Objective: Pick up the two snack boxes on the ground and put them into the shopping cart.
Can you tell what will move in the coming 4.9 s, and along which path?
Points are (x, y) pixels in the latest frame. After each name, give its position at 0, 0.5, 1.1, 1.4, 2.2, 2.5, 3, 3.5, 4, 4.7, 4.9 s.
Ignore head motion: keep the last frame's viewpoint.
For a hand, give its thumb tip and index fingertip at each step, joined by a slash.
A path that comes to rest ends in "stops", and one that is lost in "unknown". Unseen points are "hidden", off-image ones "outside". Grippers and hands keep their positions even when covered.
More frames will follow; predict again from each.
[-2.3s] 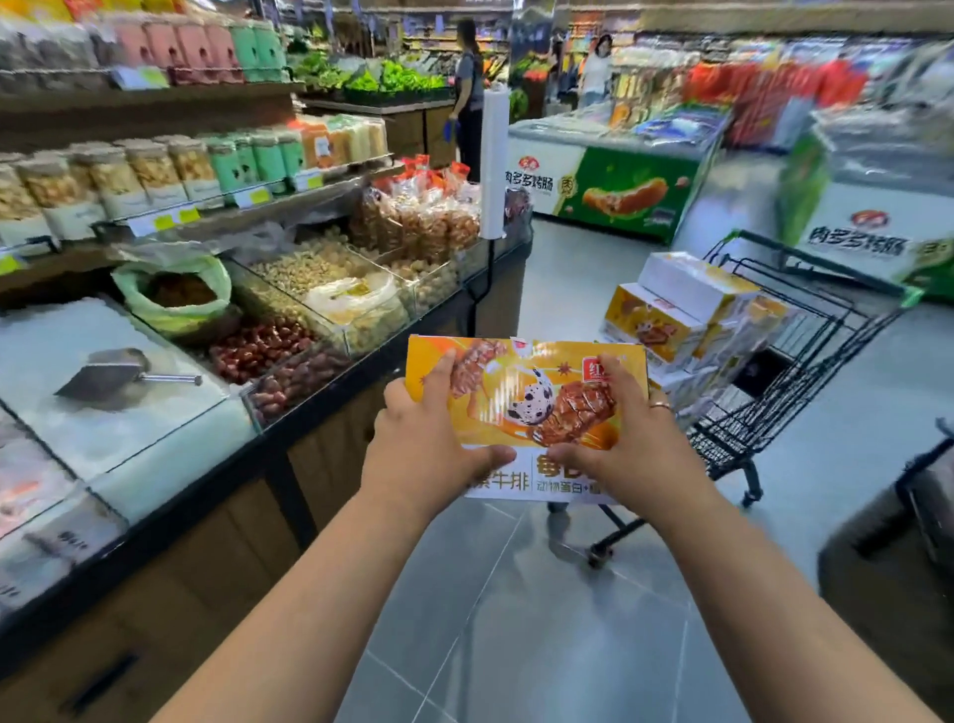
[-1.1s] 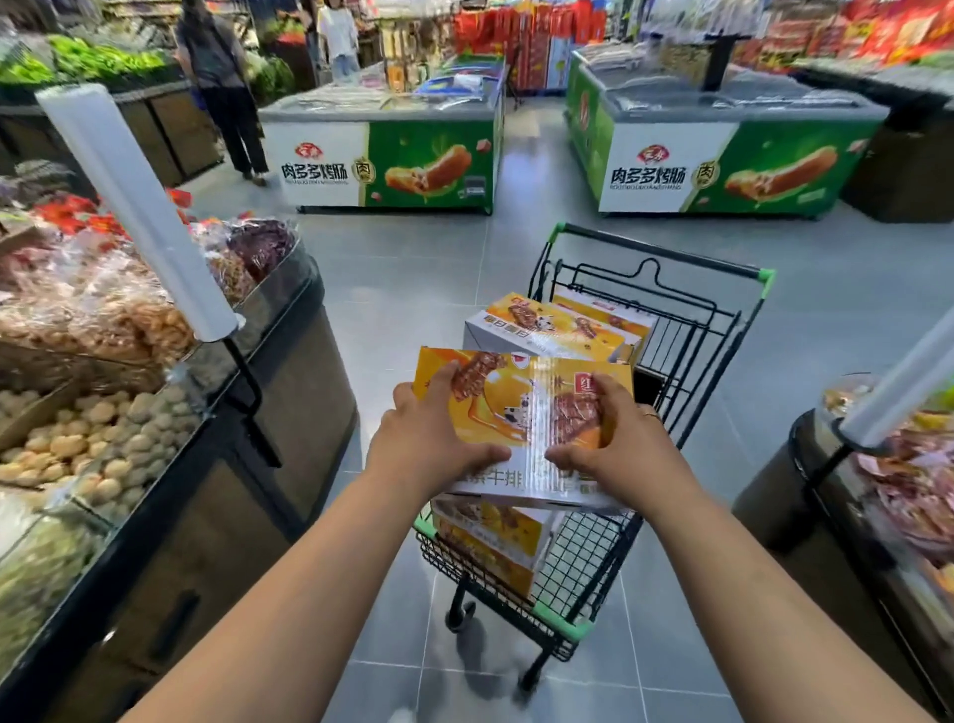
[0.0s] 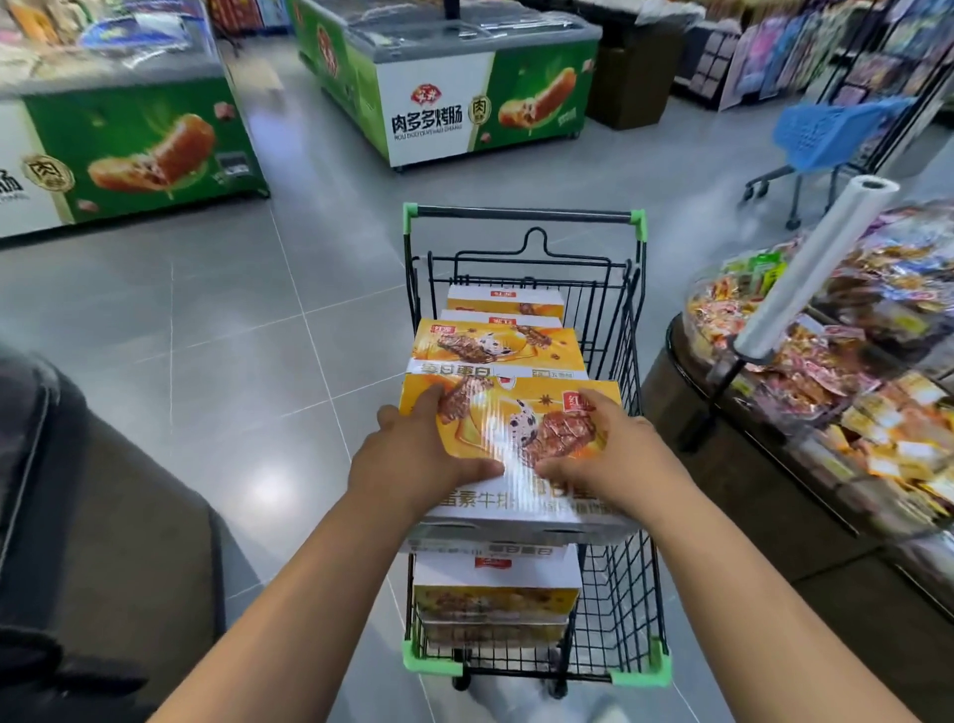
yellow and white snack box: (514, 450) (535, 373) (531, 312) (531, 308) (623, 391) hidden hidden hidden hidden hidden hidden
left hand: (502, 465)/(438, 383) (514, 392)/(450, 312) (503, 315)/(451, 287) (506, 309)/(459, 273) outside outside unknown
right hand: (529, 469)/(577, 379) (551, 396)/(591, 311) (539, 319)/(570, 290) (551, 319)/(588, 279) outside outside unknown

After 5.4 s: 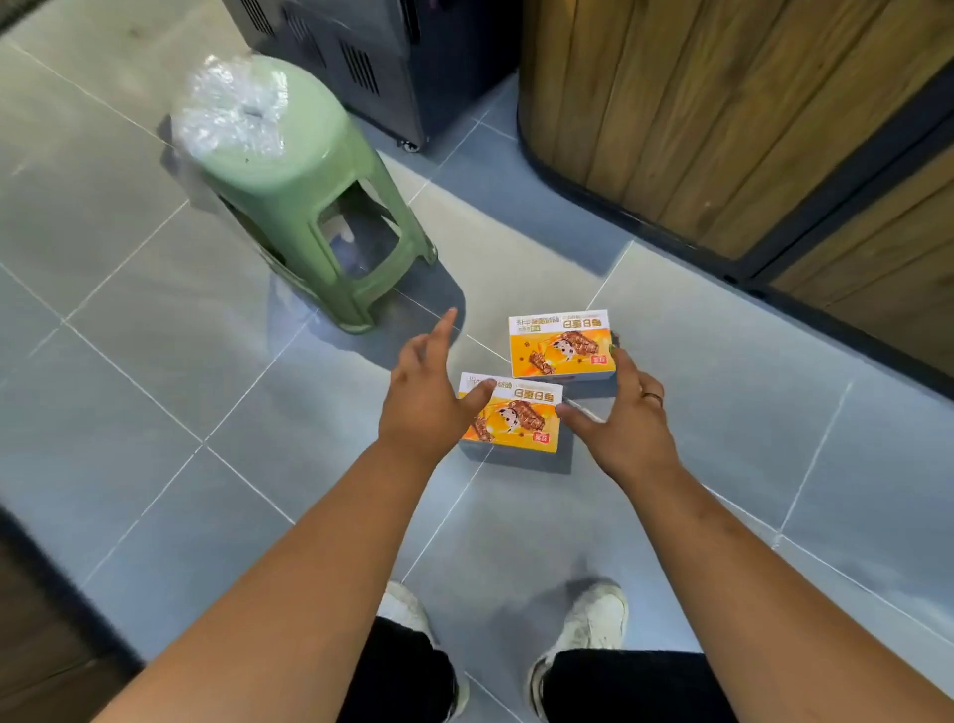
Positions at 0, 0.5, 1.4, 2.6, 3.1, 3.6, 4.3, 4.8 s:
yellow and white snack box: (510, 413) (509, 413) (540, 392) hidden hidden hidden hidden hidden
left hand: (490, 377)/(443, 306) (493, 423)/(466, 384) (521, 419)/(489, 358) unknown
right hand: (559, 403)/(619, 340) (518, 430)/(556, 396) (540, 422)/(600, 367) unknown

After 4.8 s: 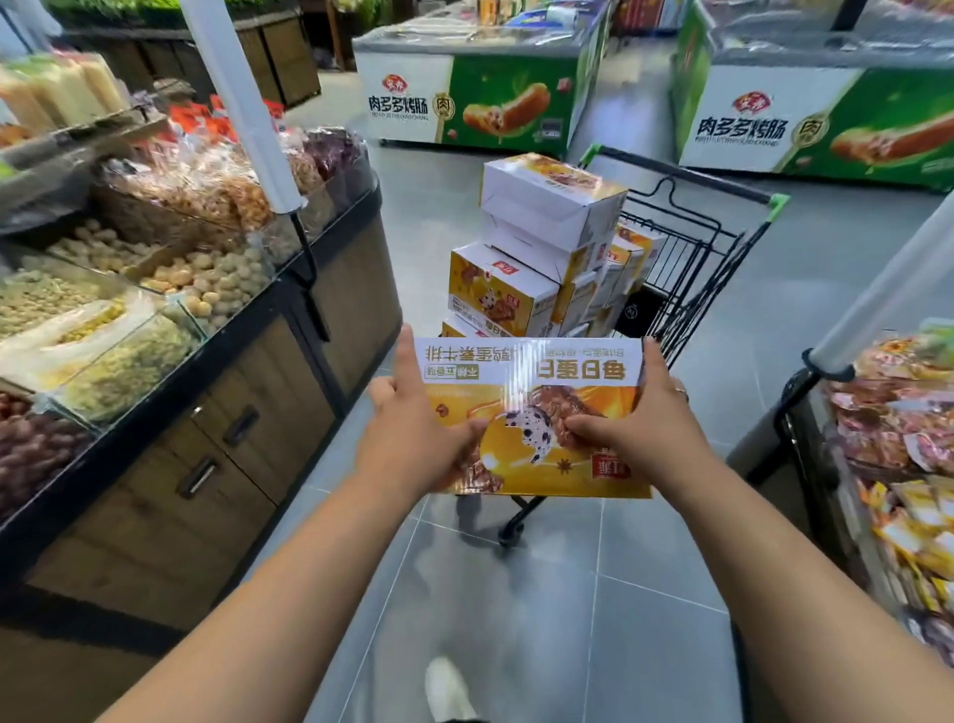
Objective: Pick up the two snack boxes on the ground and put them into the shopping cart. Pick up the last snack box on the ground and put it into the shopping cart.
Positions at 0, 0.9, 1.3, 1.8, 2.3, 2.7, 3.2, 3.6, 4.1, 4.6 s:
yellow and white snack box: (531, 416) (554, 321) (557, 322) (560, 366) (555, 388) (554, 382) (548, 367) hidden hidden hidden
left hand: (486, 414)/(402, 322) (528, 332)/(493, 320) (532, 355)/(507, 353) (552, 395)/(525, 391) (549, 413)/(521, 412) (541, 399)/(510, 391) (464, 376)/(416, 357) (223, 543)/(68, 542) unknown
right hand: (568, 418)/(644, 333) (580, 324)/(594, 304) (579, 328)/(585, 317) (584, 374)/(582, 363) (582, 393)/(577, 387) (570, 388)/(561, 379) (477, 370)/(455, 347) (273, 495)/(207, 425) outside unknown

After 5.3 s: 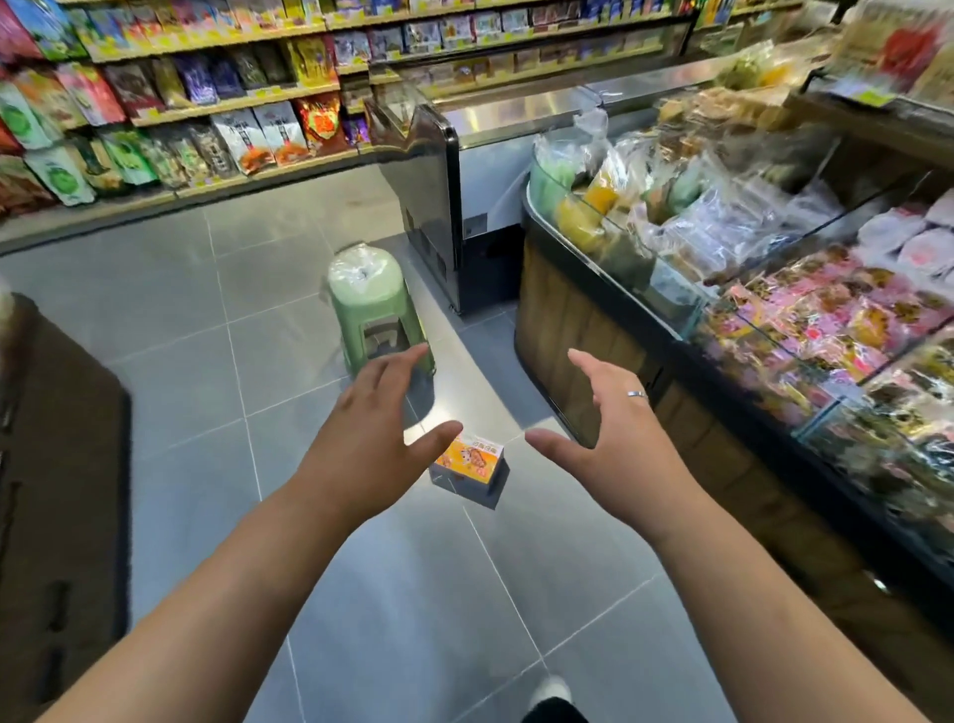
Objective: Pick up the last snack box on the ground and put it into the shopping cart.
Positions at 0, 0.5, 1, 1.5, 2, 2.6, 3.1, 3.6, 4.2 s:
yellow and white snack box: (467, 461) (467, 461) (467, 461) (467, 461) (467, 461) (468, 446) (466, 375) (461, 257) (497, 254)
left hand: (457, 408)/(426, 329) (446, 264)/(425, 221) (432, 272)/(427, 246) (430, 338)/(425, 318) (449, 416)/(443, 392) (457, 443)/(451, 414) (451, 371)/(446, 336) (437, 251)/(427, 198) (465, 241)/(479, 153)
right hand: (526, 420)/(568, 337) (498, 264)/(525, 220) (472, 283)/(502, 262) (472, 361)/(504, 343) (476, 429)/(503, 416) (462, 435)/(494, 425) (461, 367)/(502, 352) (456, 253)/(517, 219) (488, 257)/(601, 217)

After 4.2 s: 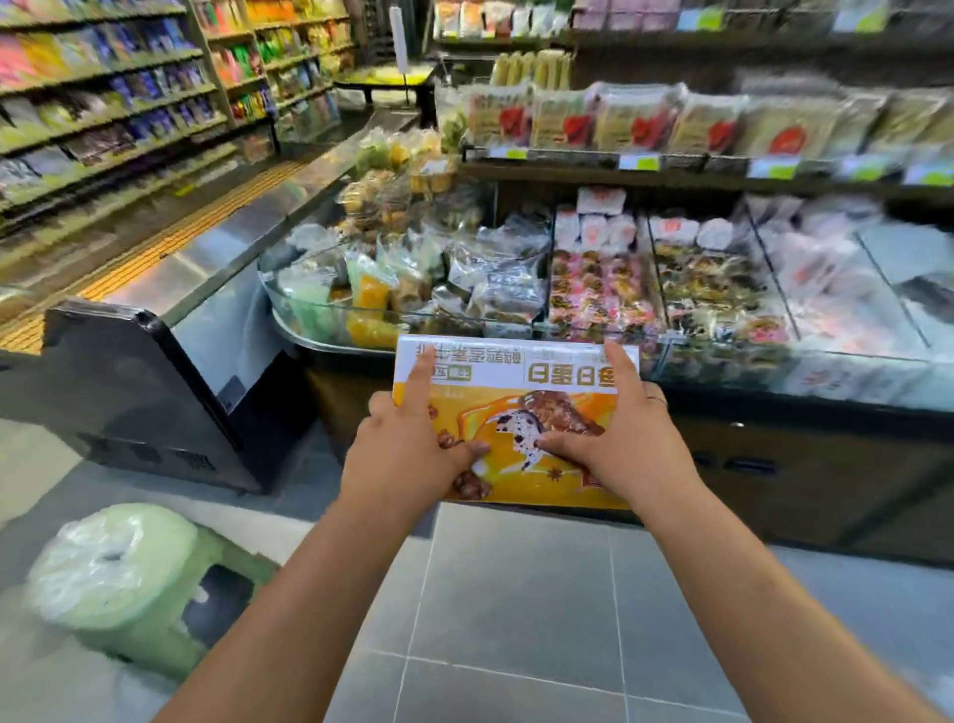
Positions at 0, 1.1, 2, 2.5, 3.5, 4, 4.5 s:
yellow and white snack box: (514, 422) outside hidden hidden hidden hidden hidden
left hand: (501, 436)/(434, 339) outside unknown
right hand: (547, 433)/(624, 334) outside unknown

